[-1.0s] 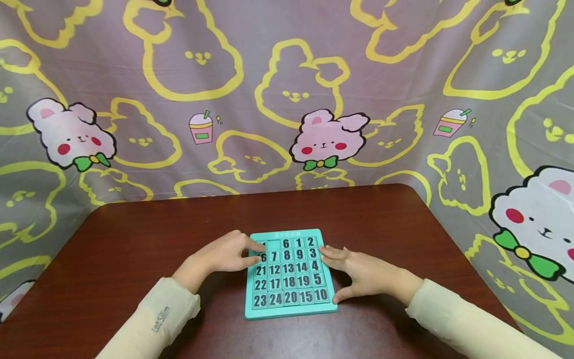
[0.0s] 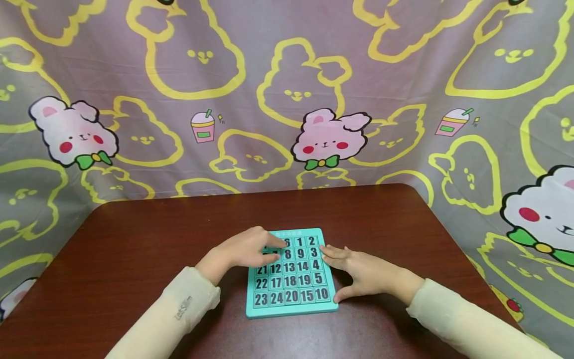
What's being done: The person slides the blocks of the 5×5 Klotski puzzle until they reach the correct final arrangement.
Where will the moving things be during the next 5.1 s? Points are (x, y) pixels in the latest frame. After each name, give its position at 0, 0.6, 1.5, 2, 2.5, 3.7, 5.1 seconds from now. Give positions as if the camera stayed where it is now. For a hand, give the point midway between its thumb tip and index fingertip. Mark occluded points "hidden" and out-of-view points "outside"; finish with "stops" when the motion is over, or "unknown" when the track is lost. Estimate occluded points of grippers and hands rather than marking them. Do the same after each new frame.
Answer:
number 1 tile: (300, 242) (300, 242) (300, 242) (300, 242) (299, 242) (288, 243) hidden
left hand: (284, 253) (290, 254) (277, 255) (283, 254) (296, 253) (291, 254) (306, 254)

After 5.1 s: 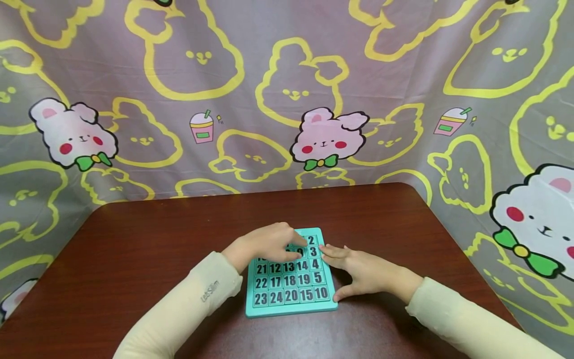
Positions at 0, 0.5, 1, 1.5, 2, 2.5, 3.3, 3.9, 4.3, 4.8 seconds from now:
number 2 tile: (311, 241) (310, 241) (305, 241) (298, 241) stops
number 3 tile: (313, 252) (313, 252) (313, 252) (313, 252) (313, 252) (313, 251) (312, 245) (311, 240) stops
left hand: (305, 253) (311, 251) (309, 253) (300, 254) (304, 258) (312, 265) (313, 259) (307, 252) (306, 257) (314, 277)

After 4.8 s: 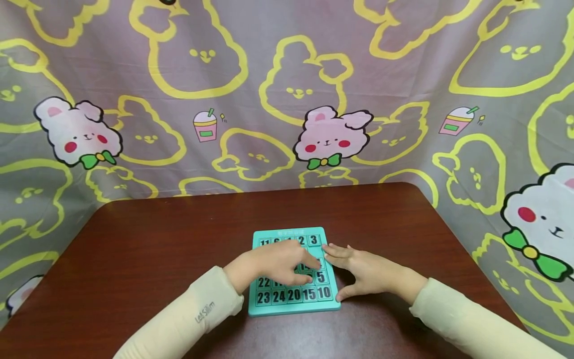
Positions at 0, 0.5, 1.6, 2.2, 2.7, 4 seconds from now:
number 4 tile: (317, 263) (317, 262) (315, 251) stops
number 5 tile: (321, 277) (321, 277) (321, 277) (321, 277) (320, 277) (318, 265)

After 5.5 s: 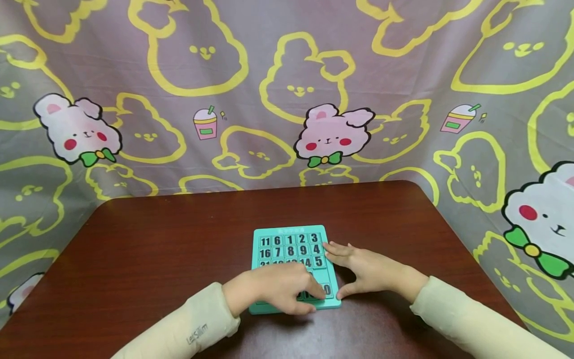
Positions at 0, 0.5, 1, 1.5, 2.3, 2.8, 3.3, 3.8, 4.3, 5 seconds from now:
number 10 tile: (324, 290) (322, 281) (321, 275) stops
number 15 tile: (310, 292) (310, 292) (310, 292) (310, 292) (312, 294) (315, 293) (319, 292) (324, 291) stops
left hand: (321, 307) (319, 297) (318, 291) (303, 290) (305, 309) (306, 312) (316, 310) (323, 307) (314, 304) (297, 308)

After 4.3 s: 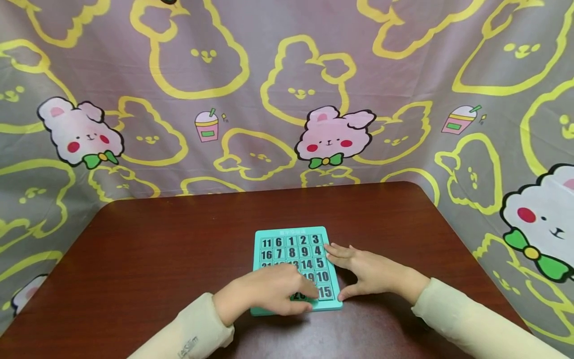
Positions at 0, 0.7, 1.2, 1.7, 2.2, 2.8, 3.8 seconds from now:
number 20 tile: (298, 295) (300, 294) (307, 294) stops
number 24 tile: hidden hidden hidden hidden (281, 296) (286, 296) (295, 295)
left hand: (316, 305) (298, 309) (305, 309) (306, 308) (279, 305) (283, 310) (283, 305)

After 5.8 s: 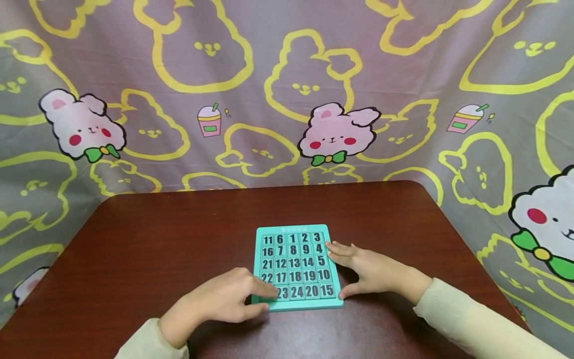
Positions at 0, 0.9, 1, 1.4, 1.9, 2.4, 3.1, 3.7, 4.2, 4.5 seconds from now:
number 22 tile: (266, 278) (266, 280) (266, 281) (267, 286) (267, 293) stops
number 21 tile: (267, 264) (267, 264) (267, 264) (267, 264) (267, 264) (267, 264) (267, 266) (267, 272) (267, 279) (267, 279)
left hand: (273, 304) (265, 289) (265, 290) (265, 297) (264, 304) (263, 284) (266, 275) (266, 284) (266, 294) (266, 286)

